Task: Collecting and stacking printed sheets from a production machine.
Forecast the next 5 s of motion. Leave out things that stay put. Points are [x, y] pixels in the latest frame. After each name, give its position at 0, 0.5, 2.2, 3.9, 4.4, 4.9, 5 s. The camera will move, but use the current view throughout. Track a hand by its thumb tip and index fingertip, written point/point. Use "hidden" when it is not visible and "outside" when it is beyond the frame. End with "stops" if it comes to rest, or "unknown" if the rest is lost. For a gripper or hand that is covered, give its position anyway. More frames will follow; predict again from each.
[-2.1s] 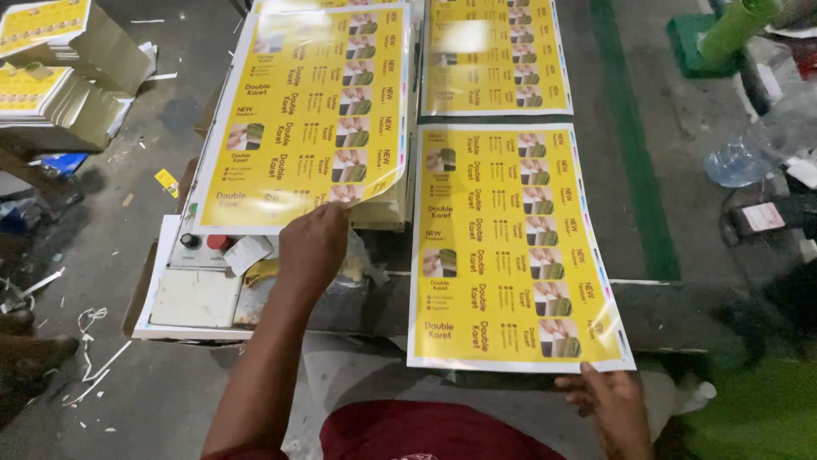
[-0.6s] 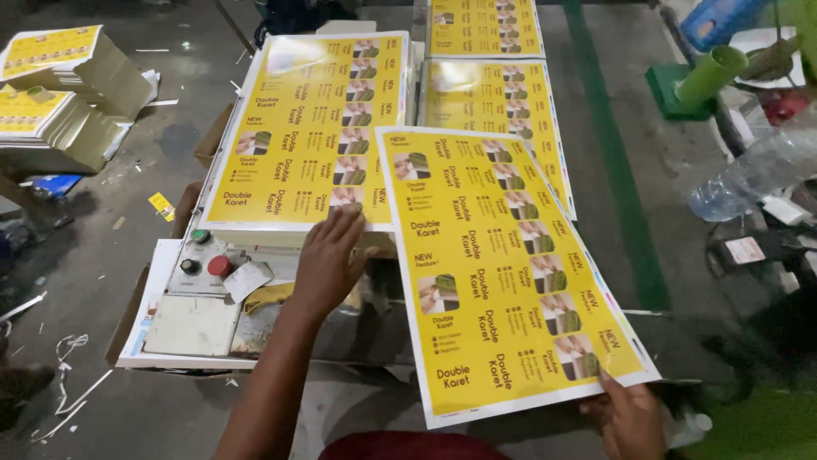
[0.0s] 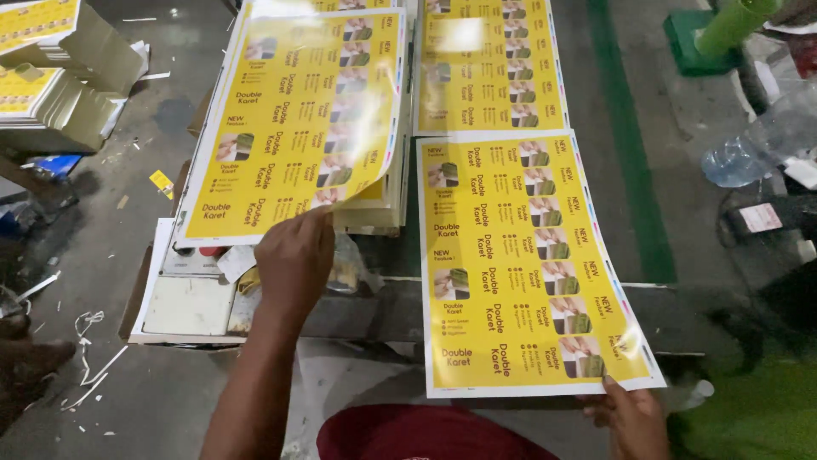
yellow printed sheet: [526, 258] [510, 209] outside outside outside outside hidden
yellow printed sheet: [304, 121] [308, 139] [525, 270] [482, 21] stops
yellow printed sheet: hidden [315, 11] [315, 119] hidden hidden [530, 234] [522, 216]
yellow printed sheet: hidden hidden hidden [235, 127] [264, 134] [299, 108] [301, 96]
left hand: [325, 218]/[323, 213] [336, 244]/[335, 235] [347, 216]/[342, 207] [352, 252]/[347, 232] [351, 216]/[342, 193] [361, 214]/[349, 201] [351, 208]/[345, 199]
right hand: [612, 384]/[605, 380] [583, 315]/[578, 312] [629, 398]/[627, 378] unknown

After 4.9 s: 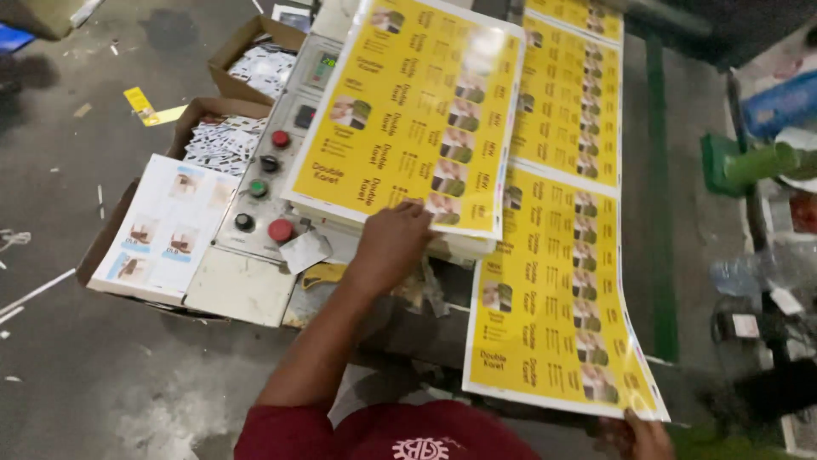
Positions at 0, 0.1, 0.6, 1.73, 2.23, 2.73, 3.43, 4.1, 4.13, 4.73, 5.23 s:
yellow printed sheet: [551, 287] [553, 270] [554, 225] [589, 79] [589, 79] [589, 79] [589, 79] [589, 79] [589, 79] hidden hidden
yellow printed sheet: [415, 112] [429, 103] [464, 107] [513, 235] [537, 269] [554, 293] [579, 193] [754, 76] stops
yellow printed sheet: hidden hidden hidden [412, 127] [412, 127] [412, 127] [465, 110] [670, 205] [707, 218] [701, 250] [753, 253]
yellow printed sheet: hidden hidden hidden hidden hidden hidden hidden [386, 105] [386, 105] [448, 104] [456, 106]
black control knob: [244, 222] [244, 222] [244, 222] [244, 222] [214, 196] [221, 225] [286, 216] stops
left hand: [432, 235]/[421, 217] [429, 227]/[422, 215] [418, 223]/[421, 208] [388, 265]/[388, 256] [228, 192]/[198, 192] [227, 220]/[212, 219] [414, 244]/[414, 194] [498, 275]/[510, 253] [508, 289]/[522, 264] [428, 238]/[410, 186] [414, 219]/[415, 209]
right hand: [626, 409]/[625, 398] [619, 399]/[616, 392] [587, 335]/[582, 331] [560, 343]/[555, 333] unknown

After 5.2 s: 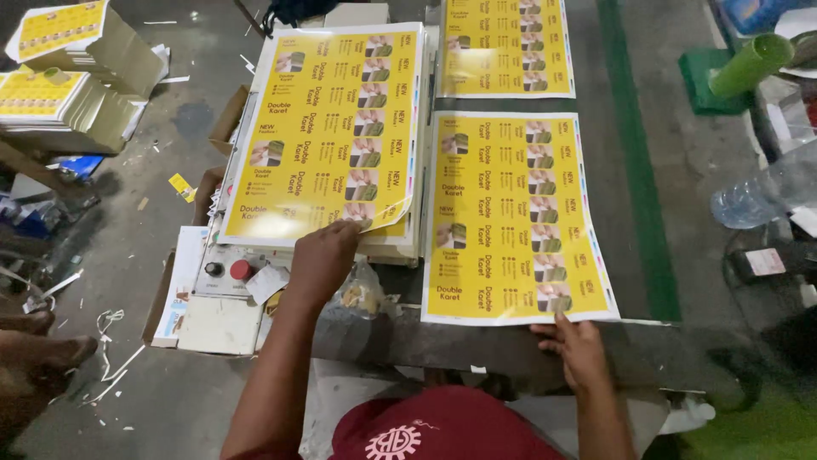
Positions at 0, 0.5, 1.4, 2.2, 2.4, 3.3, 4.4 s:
yellow printed sheet: [513, 215] [510, 47] [510, 47] [510, 47] [510, 47] [510, 47] hidden
yellow printed sheet: [332, 132] [335, 139] [515, 234] [510, 214] [501, 62] stops
yellow printed sheet: hidden hidden [333, 128] [331, 131] [335, 130] [506, 237] [501, 65]
yellow printed sheet: hidden hidden hidden hidden hidden [327, 132] [353, 164]
left hand: [353, 238]/[355, 228] [352, 229]/[361, 219] [386, 245]/[375, 212] [364, 233]/[367, 222] [355, 219]/[358, 208] [386, 255]/[360, 211] [366, 261]/[369, 245]
right hand: [560, 317]/[556, 313] [558, 273]/[563, 259] [598, 335]/[592, 324] [567, 291]/[566, 286] [573, 291]/[577, 281] [598, 342]/[593, 333] [591, 329]/[600, 315]

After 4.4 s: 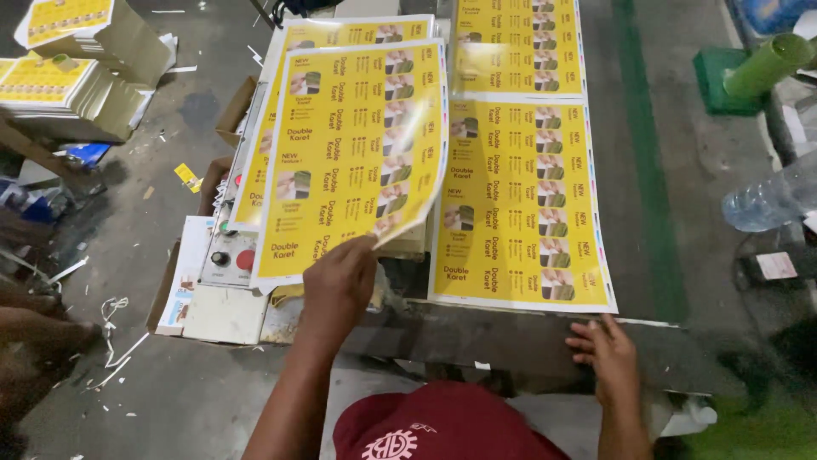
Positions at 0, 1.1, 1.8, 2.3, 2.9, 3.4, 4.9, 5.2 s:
yellow printed sheet: [357, 160] [419, 220] [546, 244] [513, 196] [508, 10] stops
yellow printed sheet: [271, 115] [271, 115] [340, 136] [324, 144] [350, 206] [445, 256] [539, 161] [539, 161]
yellow printed sheet: hidden hidden hidden hidden [249, 167] [249, 167] [401, 224] [448, 225]
left hand: [370, 257]/[372, 241] [481, 350]/[475, 333] [383, 256]/[365, 221] [369, 243]/[362, 221] [435, 286]/[437, 269] [427, 291]/[426, 267] [466, 323]/[467, 307] [470, 318]/[469, 296]
right hand: [594, 327]/[603, 313] [501, 320]/[490, 315] [626, 371]/[624, 362] [575, 290]/[575, 281] [516, 319]/[510, 301] [561, 333]/[553, 323] [499, 340]/[490, 317] [540, 326]/[531, 316]

